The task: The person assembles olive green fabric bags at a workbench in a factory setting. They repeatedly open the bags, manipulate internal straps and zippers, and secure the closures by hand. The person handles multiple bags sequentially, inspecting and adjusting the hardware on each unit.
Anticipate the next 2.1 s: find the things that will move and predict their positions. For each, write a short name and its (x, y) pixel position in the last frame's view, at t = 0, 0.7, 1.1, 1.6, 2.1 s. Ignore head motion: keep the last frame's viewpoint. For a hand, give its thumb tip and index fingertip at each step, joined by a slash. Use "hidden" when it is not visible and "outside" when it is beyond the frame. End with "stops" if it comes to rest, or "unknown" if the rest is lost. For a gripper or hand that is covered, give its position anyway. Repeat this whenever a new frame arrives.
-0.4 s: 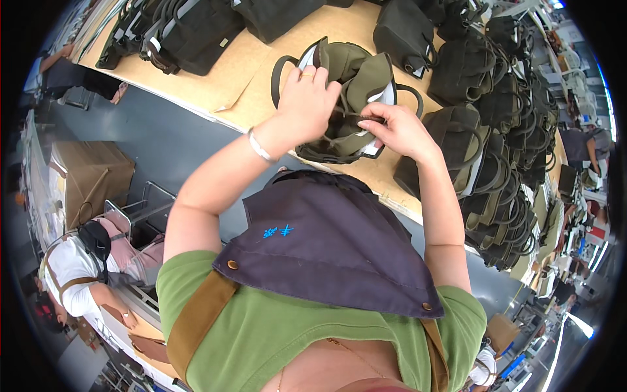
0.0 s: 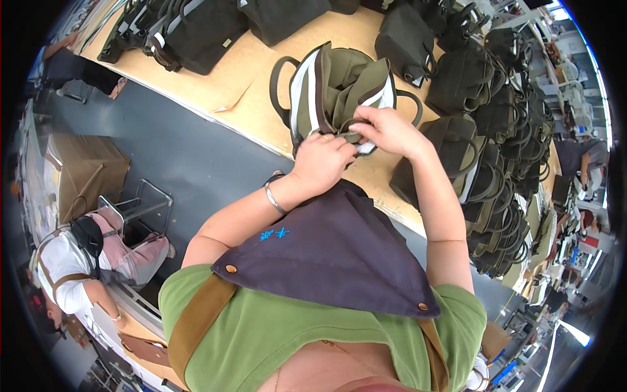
olive green fabric bag: (343, 100) (341, 135) (332, 134) stops
left hand: (351, 160)/(351, 154) (349, 136)/(347, 128) stops
right hand: (355, 125)/(360, 125) (369, 116)/(363, 111) (368, 117)/(356, 117) stops

